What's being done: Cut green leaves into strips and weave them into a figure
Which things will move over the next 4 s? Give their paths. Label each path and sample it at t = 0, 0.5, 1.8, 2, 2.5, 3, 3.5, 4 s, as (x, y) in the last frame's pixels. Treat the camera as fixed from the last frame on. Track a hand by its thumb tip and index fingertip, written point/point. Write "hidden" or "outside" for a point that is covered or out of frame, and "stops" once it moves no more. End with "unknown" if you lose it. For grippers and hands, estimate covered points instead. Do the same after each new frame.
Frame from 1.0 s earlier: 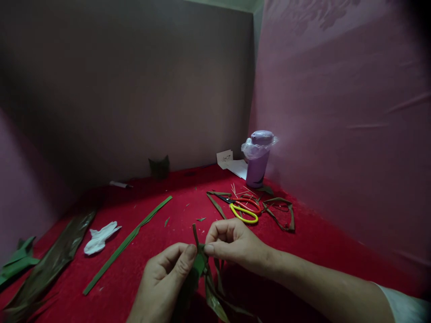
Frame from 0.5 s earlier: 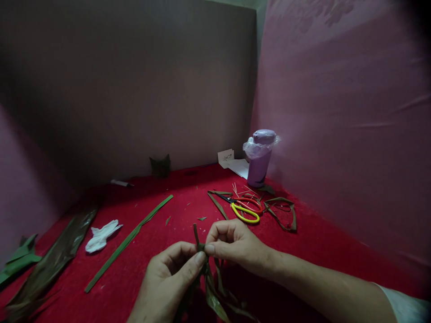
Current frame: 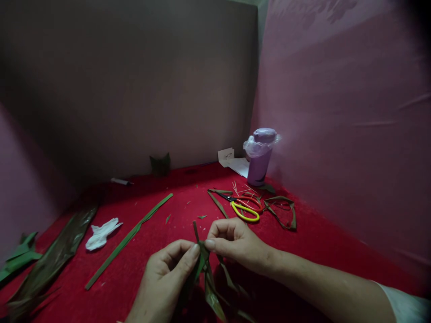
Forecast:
partly woven green leaf figure: (202, 264) (200, 267) (201, 267) (201, 268) (199, 269) (203, 272) (207, 273) (208, 275)
left hand: (204, 247)/(203, 259) (202, 247)/(201, 262) (201, 246)/(200, 260) (200, 244)/(198, 258) (197, 243)/(193, 249) (204, 248)/(202, 258) (206, 251)/(206, 261) (205, 253)/(201, 259)
right hand: (204, 244)/(214, 249) (203, 252)/(212, 256) (201, 269)/(217, 261) (201, 269)/(217, 263) (204, 269)/(216, 265) (205, 248)/(202, 248) (202, 248)/(206, 247) (201, 251)/(206, 252)

